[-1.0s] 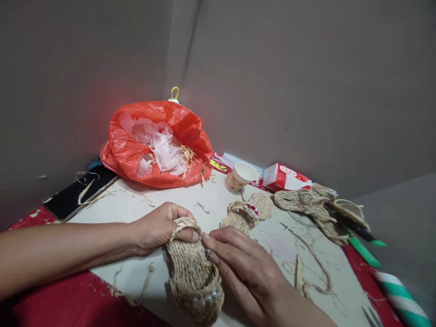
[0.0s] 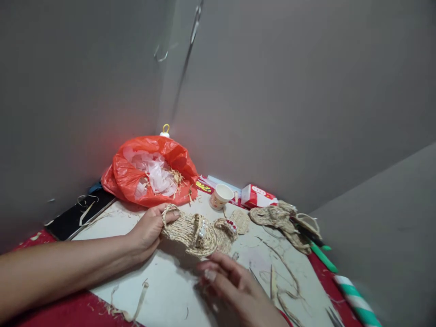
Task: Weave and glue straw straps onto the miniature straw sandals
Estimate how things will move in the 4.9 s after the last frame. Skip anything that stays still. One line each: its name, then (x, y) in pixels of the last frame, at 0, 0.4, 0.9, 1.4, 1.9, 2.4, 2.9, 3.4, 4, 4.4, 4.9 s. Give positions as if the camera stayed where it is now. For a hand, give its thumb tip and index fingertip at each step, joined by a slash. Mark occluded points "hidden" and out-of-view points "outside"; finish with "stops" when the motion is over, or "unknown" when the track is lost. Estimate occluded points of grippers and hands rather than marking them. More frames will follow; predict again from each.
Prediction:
miniature straw sandal with white pearls: (193, 233) (197, 239) (211, 247) (208, 246) (199, 246) (185, 234) (178, 218) (186, 226) (189, 233) (189, 233) (186, 230)
left hand: (186, 214)/(181, 217) (185, 224)/(185, 223) (193, 244)/(194, 236) (198, 238)/(198, 244) (191, 223)/(204, 245) (180, 215)/(200, 246) (172, 204)/(192, 221) (177, 208)/(193, 219) (184, 217)/(195, 222) (184, 219)/(195, 225) (182, 212)/(196, 228)
right hand: (208, 265)/(203, 256) (190, 248)/(193, 239) (218, 252)/(215, 246) (213, 248)/(209, 245) (208, 254)/(205, 248) (214, 247)/(212, 231) (286, 256)/(266, 265) (188, 271)/(185, 244) (198, 258)/(197, 233) (198, 256)/(193, 240) (193, 263)/(187, 256)

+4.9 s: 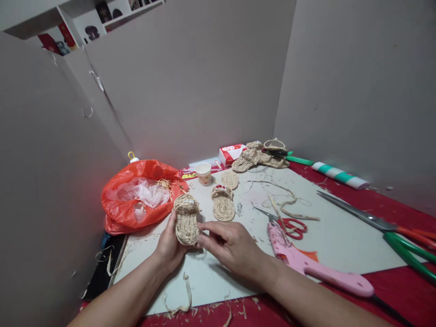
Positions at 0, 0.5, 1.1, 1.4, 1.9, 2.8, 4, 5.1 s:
miniature straw sandal with white pearls: (186, 220) (186, 222) (191, 228) (192, 230) (205, 211) (206, 217) (202, 220) (198, 218)
left hand: (178, 211)/(196, 213) (175, 211)/(197, 218) (180, 215)/(206, 228) (180, 216)/(207, 233) (195, 234)/(193, 225) (201, 239)/(202, 246) (195, 238)/(197, 241) (182, 218)/(194, 218)
right hand: (199, 238)/(196, 237) (201, 222)/(212, 242) (194, 228)/(205, 251) (195, 230)/(205, 252) (204, 219)/(210, 235) (199, 228)/(205, 246) (197, 239)/(204, 242) (203, 233)/(205, 238)

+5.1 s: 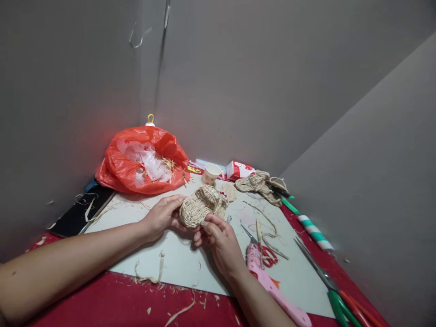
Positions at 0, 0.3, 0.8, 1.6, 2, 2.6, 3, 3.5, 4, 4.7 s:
miniature straw sandal with white pearls: (201, 207) (204, 210) (188, 220) (179, 211) (183, 222) (183, 224) (185, 227) (191, 217) (182, 233) (189, 238)
left hand: (187, 200)/(196, 204) (189, 201)/(200, 211) (184, 195)/(209, 217) (176, 185)/(197, 204) (181, 192)/(198, 212) (182, 195)/(199, 212) (184, 197)/(203, 212) (182, 188)/(204, 200) (198, 212)/(194, 210) (199, 207)/(194, 210)
right hand: (201, 222)/(200, 226) (203, 226)/(203, 231) (196, 236)/(197, 238) (210, 213)/(203, 207) (200, 219)/(191, 215) (196, 222)/(192, 228) (198, 221)/(196, 236) (205, 216)/(205, 231) (194, 227)/(191, 236) (197, 227)/(198, 208)

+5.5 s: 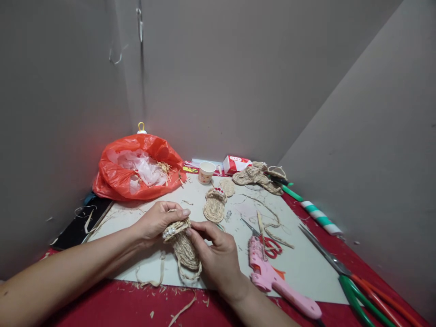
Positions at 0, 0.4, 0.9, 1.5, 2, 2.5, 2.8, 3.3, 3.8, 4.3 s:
miniature straw sandal with white pearls: (183, 245) (187, 219) (198, 216) (186, 214) (189, 220) (186, 215) (190, 217) (189, 218) (202, 204) (200, 207)
left hand: (192, 213)/(183, 220) (185, 201)/(183, 205) (191, 238)/(198, 213) (189, 208)/(194, 207) (193, 214)/(193, 218) (188, 210)/(189, 213) (189, 214)/(190, 218) (186, 207)/(189, 217) (185, 202)/(188, 201) (190, 212)/(190, 207)
right hand: (189, 231)/(185, 228) (205, 210)/(199, 202) (211, 206)/(209, 202) (214, 205)/(204, 212) (196, 222)/(206, 244) (192, 229)/(196, 222) (192, 226)/(202, 240) (198, 223)/(202, 238) (211, 212)/(212, 229) (206, 216)/(210, 235)

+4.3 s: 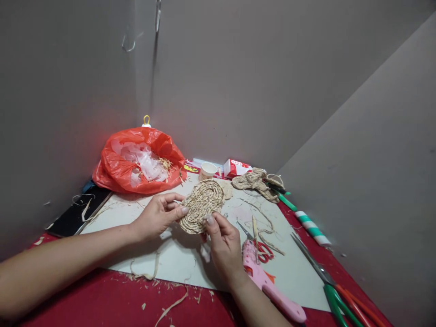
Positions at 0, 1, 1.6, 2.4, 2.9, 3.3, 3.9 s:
left hand: (192, 210)/(191, 205) (187, 198)/(193, 198) (191, 209)/(194, 195) (191, 205)/(195, 195) (191, 209)/(194, 195) (191, 209)/(191, 194) (184, 209)/(179, 203)
right hand: (206, 216)/(208, 234) (209, 215)/(209, 233) (209, 216)/(211, 234) (213, 213)/(211, 231) (212, 214)/(210, 231) (213, 213)/(213, 230) (281, 231)/(271, 245)

